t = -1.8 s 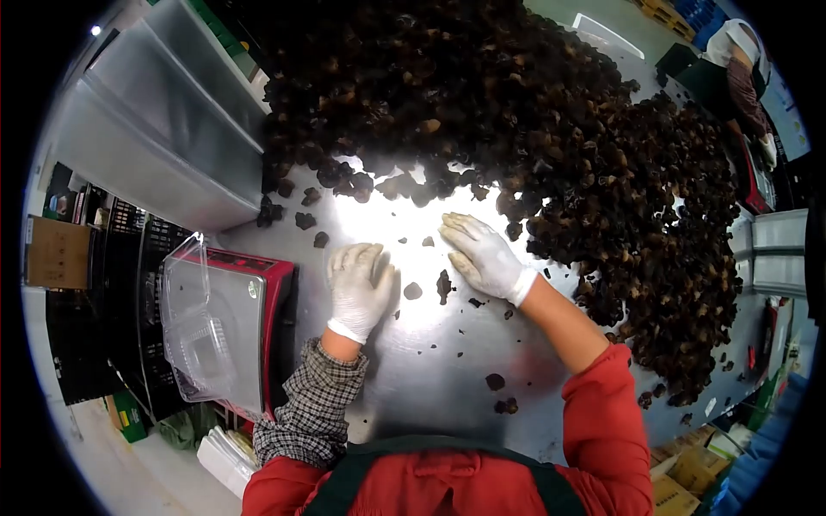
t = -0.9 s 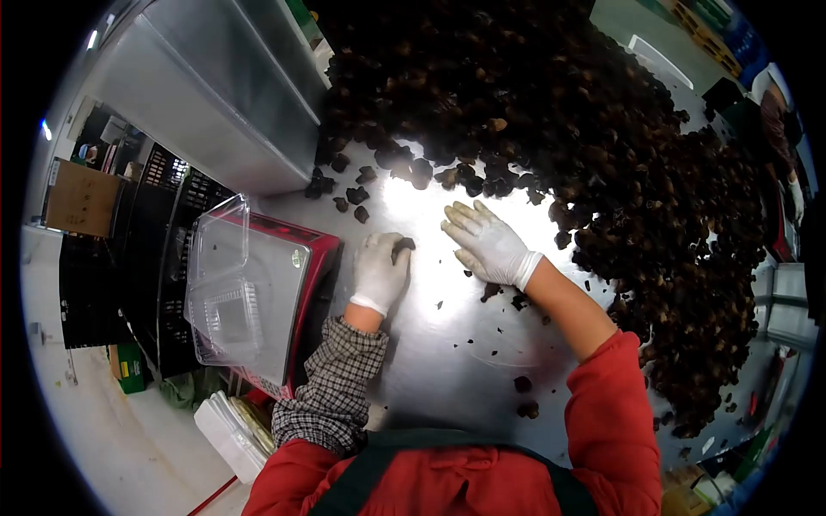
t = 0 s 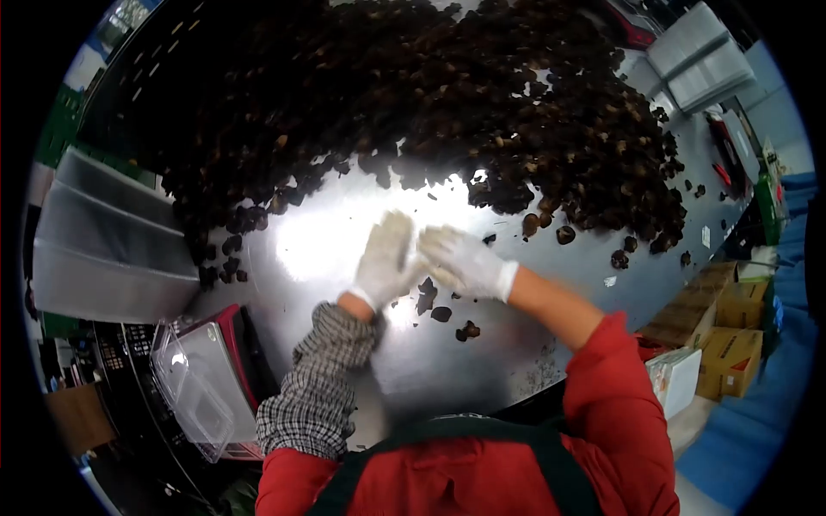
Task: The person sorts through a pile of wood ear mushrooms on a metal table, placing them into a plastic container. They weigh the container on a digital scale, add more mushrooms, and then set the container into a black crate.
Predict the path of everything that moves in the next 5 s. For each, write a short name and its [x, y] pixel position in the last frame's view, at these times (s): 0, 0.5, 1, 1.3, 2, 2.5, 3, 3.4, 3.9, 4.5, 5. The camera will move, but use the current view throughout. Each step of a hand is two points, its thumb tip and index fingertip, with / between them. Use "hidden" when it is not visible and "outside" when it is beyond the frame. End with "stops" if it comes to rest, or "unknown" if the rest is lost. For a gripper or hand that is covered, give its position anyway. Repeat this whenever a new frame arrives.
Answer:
bunch of mushroom scraps: [430, 297] [461, 312] [474, 287] stops
left hand: [422, 261]/[401, 216] [469, 286]/[465, 234] [475, 265]/[467, 211] [475, 194]/[475, 180] [468, 196]/[472, 177] [502, 227]/[494, 189] [502, 236]/[503, 201] [513, 227]/[507, 184] [477, 224]/[464, 183] [474, 246]/[468, 204] [474, 235]/[467, 194]
right hand: [436, 269]/[426, 242] [492, 291]/[487, 260] [501, 295]/[503, 259] [519, 234]/[520, 210] [511, 207]/[509, 196] [596, 175]/[594, 170] [538, 202]/[534, 189] [514, 221]/[517, 187] [492, 217]/[506, 183] [491, 235]/[494, 202] [488, 208]/[490, 182]

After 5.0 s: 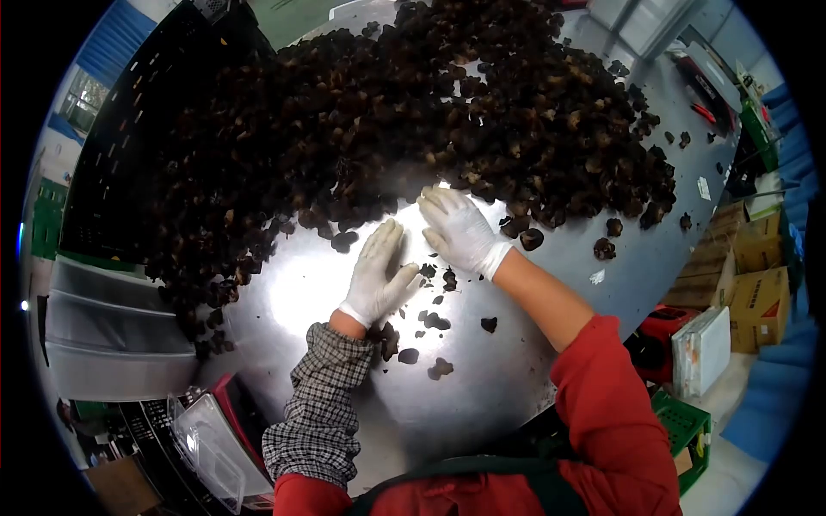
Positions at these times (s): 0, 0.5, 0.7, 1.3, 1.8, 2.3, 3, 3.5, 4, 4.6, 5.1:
bunch of mushroom scraps: [425, 320] [417, 268] [430, 327] [426, 348] [431, 345] [434, 342] [567, 388] [557, 382] hidden hidden hidden
left hand: [415, 272]/[401, 228] [422, 288]/[408, 240] [403, 354]/[407, 309] [340, 392]/[336, 345] [400, 376]/[362, 332] [446, 390]/[390, 333] [576, 423]/[597, 389] [338, 354]/[313, 329] stops
right hand: [427, 237]/[423, 208] [425, 267]/[413, 237] [448, 317]/[430, 289] [497, 326]/[494, 285] [448, 321]/[443, 286] [439, 319]/[429, 302] [633, 424]/[639, 405] [426, 383]/[457, 347] [369, 356]/[390, 319] [427, 398]/[455, 359] [573, 309]/[598, 278]

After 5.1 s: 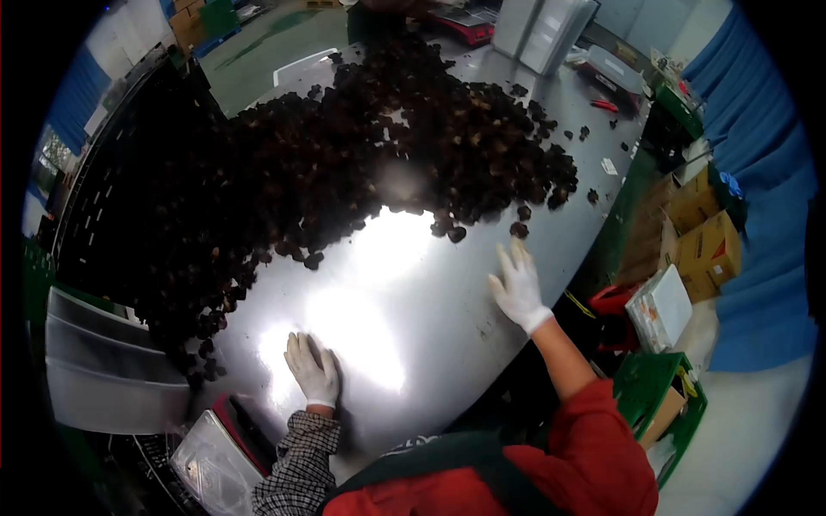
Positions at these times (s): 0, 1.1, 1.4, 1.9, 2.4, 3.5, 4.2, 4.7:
right hand: [500, 274]/[512, 245] [392, 224]/[411, 200] [370, 345]/[359, 318] [585, 180]/[599, 178] [490, 209]/[492, 190] [613, 258]/[616, 248] [440, 215]/[437, 195] [401, 224]/[409, 199]

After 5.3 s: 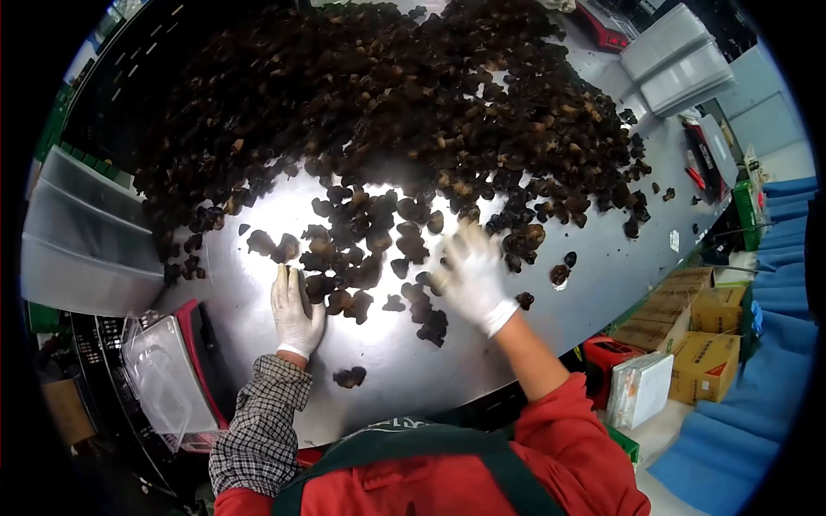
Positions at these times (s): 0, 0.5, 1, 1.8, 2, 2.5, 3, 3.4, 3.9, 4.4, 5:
bunch of wood ear mushrooms: [351, 252] [351, 252] [351, 252] [346, 283] [349, 285] [349, 285] [349, 285] [349, 285] [342, 292] [335, 288] [320, 298]
dark curled wood ear mushroom: hidden hidden [446, 275] [423, 259] [445, 280] [440, 276] [440, 276] [440, 276] hidden hidden hidden
brown wood ear mushroom: [285, 248] [285, 248] [285, 248] [285, 248] [285, 248] [292, 266] [267, 253] [269, 254] [269, 254] hidden hidden
left hand: [314, 302]/[293, 268] [315, 301]/[292, 269] [321, 302]/[296, 268] [271, 317]/[255, 295] [270, 270]/[255, 248] [284, 276]/[275, 260] [253, 274]/[250, 262] [449, 442]/[465, 398] [258, 315]/[242, 297] [260, 309]/[235, 288] [262, 307]/[236, 288]
right hand: [438, 270]/[446, 240] [404, 235]/[404, 223] [555, 352]/[568, 329] [422, 264]/[422, 256] [461, 277]/[461, 274] [468, 331]/[468, 315] [454, 315]/[452, 305] [458, 302]/[460, 301] [342, 351]/[342, 319] [284, 306]/[296, 262] [362, 269]/[373, 236]

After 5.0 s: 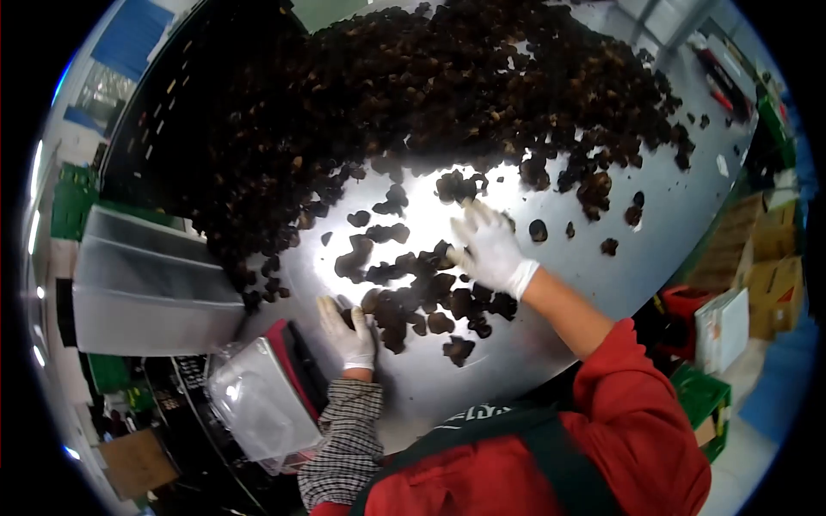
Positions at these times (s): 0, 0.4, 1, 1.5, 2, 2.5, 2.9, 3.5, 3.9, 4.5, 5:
bunch of wood ear mushrooms: [416, 286] [420, 281] [424, 281] [424, 286] [424, 286] [424, 285] [435, 282] stops
right hand: [455, 246]/[458, 213] [451, 202]/[449, 190] [371, 302]/[362, 266] [431, 194]/[429, 196] [609, 304]/[610, 306] [469, 283]/[469, 278] [649, 300]/[649, 289] [591, 203]/[597, 190] [588, 203]/[595, 198] [712, 331]/[711, 330] [703, 326]/[699, 325]

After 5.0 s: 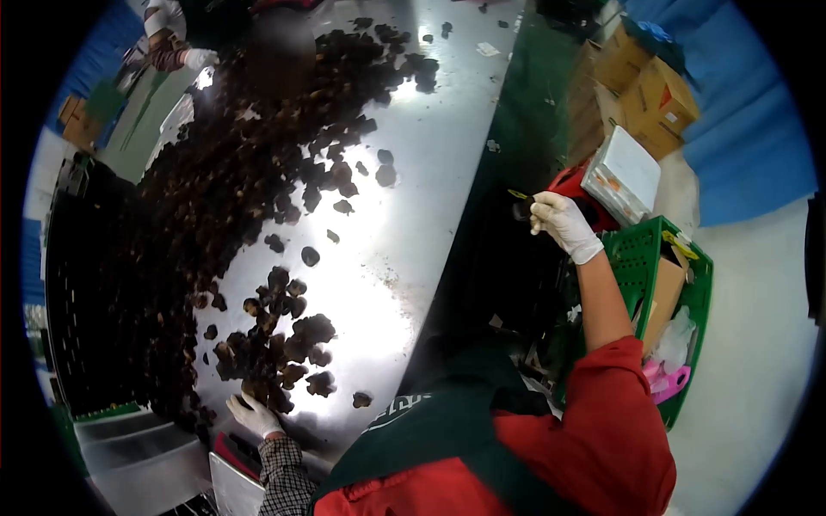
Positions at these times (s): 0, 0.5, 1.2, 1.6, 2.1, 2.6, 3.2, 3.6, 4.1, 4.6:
right hand: [532, 206]/[529, 207] [495, 206]/[489, 198] [499, 194]/[487, 174] [317, 221]/[325, 178] [275, 219]/[275, 216] [422, 190]/[426, 185] [219, 284]/[209, 256] [222, 220]/[216, 210] [230, 356]/[216, 338] [256, 316]/[243, 286]

